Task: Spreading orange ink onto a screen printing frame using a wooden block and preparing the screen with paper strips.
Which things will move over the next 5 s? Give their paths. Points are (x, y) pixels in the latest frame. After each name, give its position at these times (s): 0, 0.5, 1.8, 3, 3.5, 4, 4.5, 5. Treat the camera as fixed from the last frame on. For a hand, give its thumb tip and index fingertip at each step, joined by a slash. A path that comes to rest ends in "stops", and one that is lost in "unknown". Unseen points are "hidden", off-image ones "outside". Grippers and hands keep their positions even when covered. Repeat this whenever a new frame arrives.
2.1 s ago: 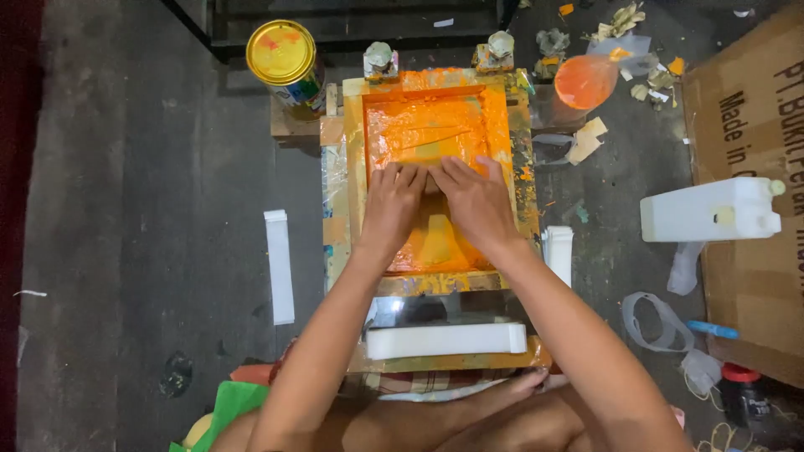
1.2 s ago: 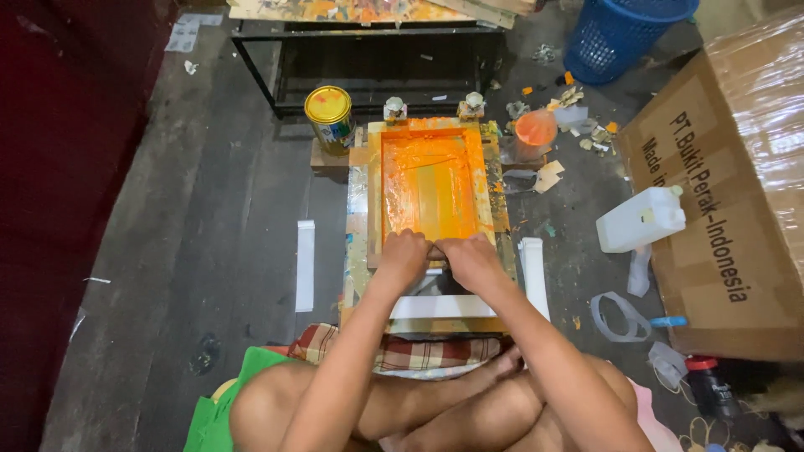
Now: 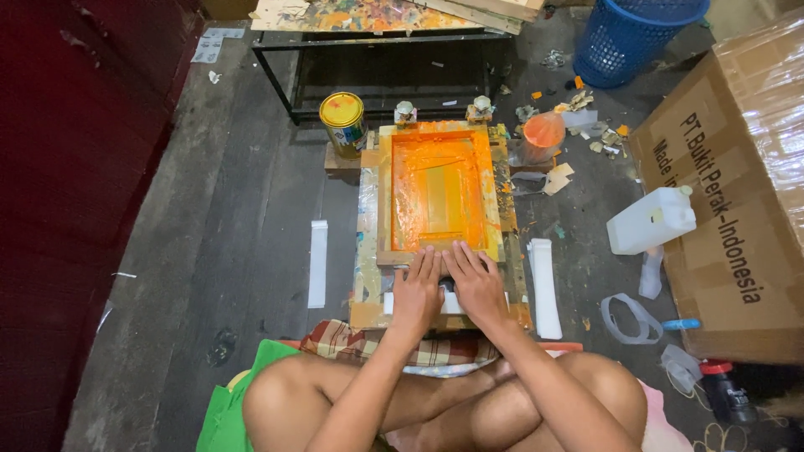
wooden squeegee block: (441, 260) (442, 260) (436, 255) (494, 218) (492, 208) stops
translucent white paper strip: hidden hidden hidden (432, 260) (432, 260) (432, 260) (436, 266) (399, 286)
left hand: (440, 289)/(438, 252) (441, 289)/(439, 251) (395, 250)/(391, 234) (399, 262)/(395, 244) (400, 259)/(393, 241) (400, 254)/(387, 240) stops
right hand: (458, 275)/(444, 251) (457, 278)/(444, 250) (455, 272)/(442, 249) (493, 219)/(511, 225) (491, 218)/(518, 203) (441, 280)/(441, 275) (443, 282)/(447, 278) (434, 317)/(427, 308)

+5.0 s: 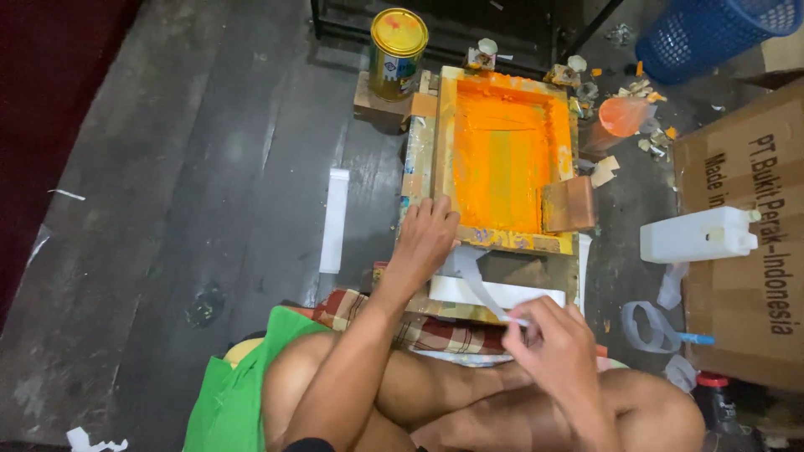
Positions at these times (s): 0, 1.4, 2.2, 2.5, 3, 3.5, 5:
translucent white paper strip: (480, 286) (355, 191) (349, 193) (341, 199) (332, 216) stops
translucent white paper strip: hidden hidden hidden hidden hidden (499, 289) (522, 290)
left hand: (454, 238)/(450, 219) (343, 205)/(347, 201) (342, 217)/(335, 214) (342, 180)/(332, 176) (472, 290)/(472, 270) (457, 308)/(460, 271) (451, 296)/(451, 270)
right hand: (517, 329)/(514, 318) (362, 168)/(359, 165) (353, 162)/(355, 157) (361, 161)/(363, 145) (548, 300)/(540, 277) (543, 315)/(540, 278) (558, 315)/(555, 278)

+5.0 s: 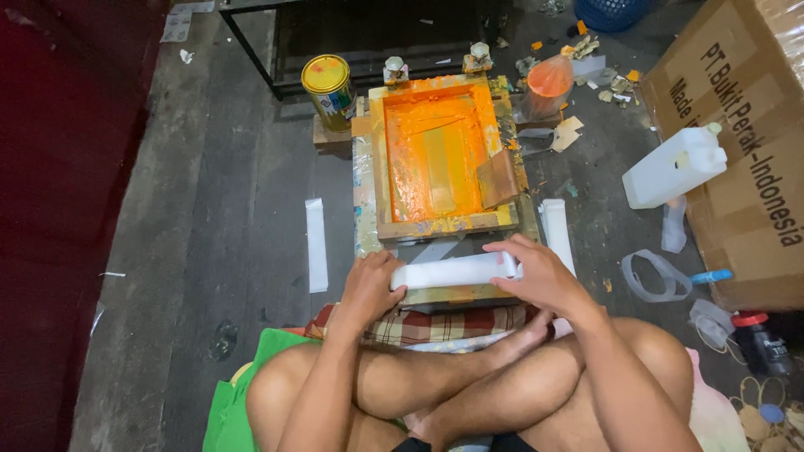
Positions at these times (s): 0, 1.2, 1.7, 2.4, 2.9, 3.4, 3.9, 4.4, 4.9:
translucent white paper strip: (455, 267) (483, 254) (484, 254) (449, 250) (445, 239) stops
left hand: (403, 289)/(400, 265) (408, 293)/(402, 268) (417, 248)/(402, 224) (413, 225)/(404, 206) (414, 233)/(407, 214) stops
right hand: (494, 284)/(486, 250) (547, 250)/(537, 249) (528, 266)/(517, 268) (473, 276)/(462, 278) (454, 245)/(455, 254) (457, 261)/(448, 254) (456, 260)/(446, 241) stops

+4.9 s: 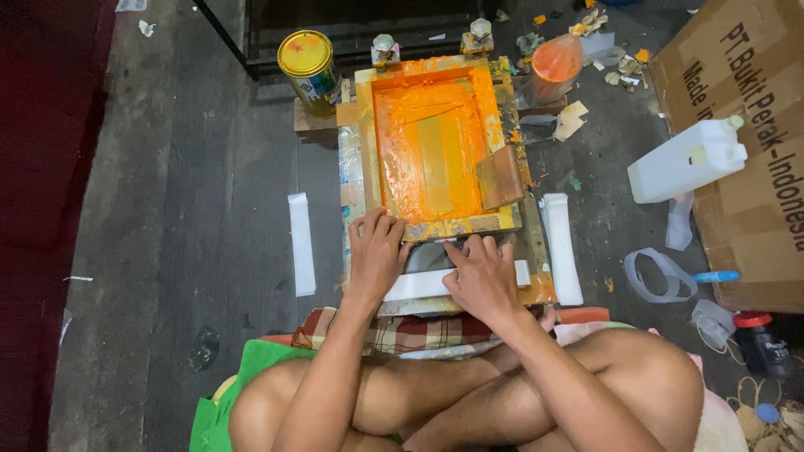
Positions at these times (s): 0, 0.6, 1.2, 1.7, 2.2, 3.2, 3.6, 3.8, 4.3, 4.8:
wooden squeegee block: (501, 177) (501, 177) (501, 177) (499, 176) (470, 169) (427, 118) (425, 158) (430, 187) (443, 217) (438, 229)
left hand: (412, 243)/(406, 222) (421, 302)/(420, 269) (422, 269)/(420, 240) (405, 235)/(400, 222) (397, 218)/(399, 206) (418, 120)/(421, 116) (413, 169)/(413, 164) (421, 197)/(417, 192) (428, 228)/(428, 222) (432, 241)/(440, 226)
right hand: (456, 271)/(445, 245) (494, 297)/(486, 266) (481, 259)/(477, 223) (490, 190)/(522, 164) (469, 185)/(475, 167) (440, 127)/(437, 126) (442, 162)/(444, 163) (448, 192)/(449, 193) (459, 230)/(448, 218) (454, 239)/(437, 224)

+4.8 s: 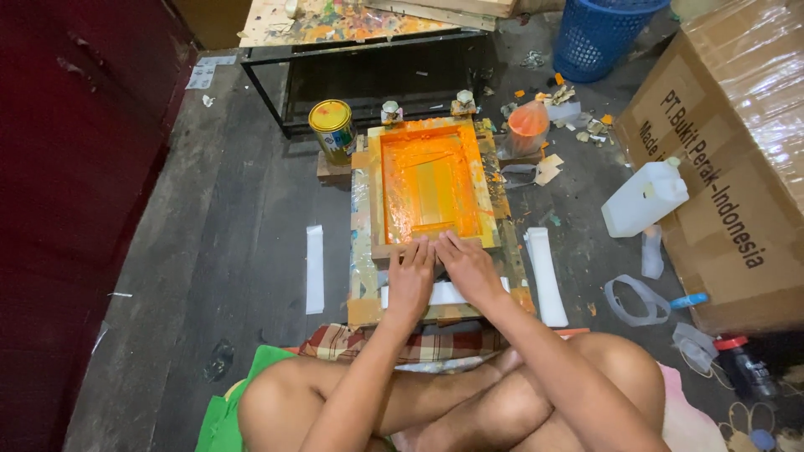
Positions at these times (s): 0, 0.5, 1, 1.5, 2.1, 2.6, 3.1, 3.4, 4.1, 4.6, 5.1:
wooden squeegee block: (435, 246) (433, 244) (433, 244) (431, 245) (427, 182) (425, 172) (433, 228) (435, 246) stops
left hand: (429, 254)/(436, 242) (428, 252)/(432, 242) (430, 260)/(430, 242) (424, 254)/(430, 240) (420, 185)/(424, 175) (418, 176)/(423, 166) (419, 241)/(423, 235) (425, 256)/(425, 248) (433, 260)/(436, 244) stops
right hand: (448, 255)/(434, 242) (449, 256)/(433, 241) (450, 265)/(433, 242) (450, 256)/(433, 239) (440, 185)/(427, 173) (434, 170)/(425, 167) (453, 232)/(437, 226) (455, 254)/(443, 247) (451, 266)/(440, 242) stops

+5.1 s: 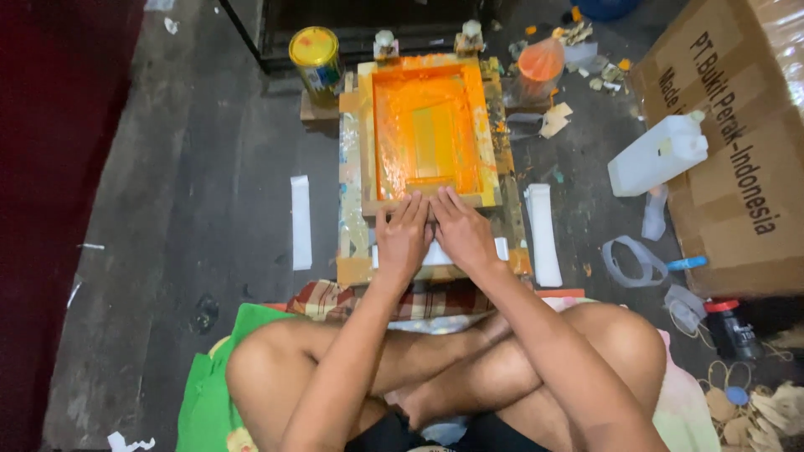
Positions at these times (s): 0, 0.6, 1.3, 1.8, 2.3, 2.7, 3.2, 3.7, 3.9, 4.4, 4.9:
wooden squeegee block: (428, 203) (429, 202) (429, 198) (431, 198) (428, 151) (426, 110) (430, 142) (436, 196) stops
left hand: (425, 221)/(427, 196) (425, 222)/(427, 196) (423, 208)/(429, 193) (423, 214)/(429, 192) (419, 158)/(426, 138) (416, 112)/(421, 96) (419, 145)/(421, 140) (421, 206)/(421, 201) (423, 210)/(422, 205) (426, 212)/(433, 195) (425, 216)/(431, 195)
right hand: (439, 226)/(433, 198) (441, 226)/(433, 197) (442, 219)/(431, 195) (447, 214)/(434, 193) (449, 158)/(432, 135) (441, 113)/(429, 100) (451, 145)/(437, 140) (455, 202)/(441, 192) (458, 208)/(441, 192) stops

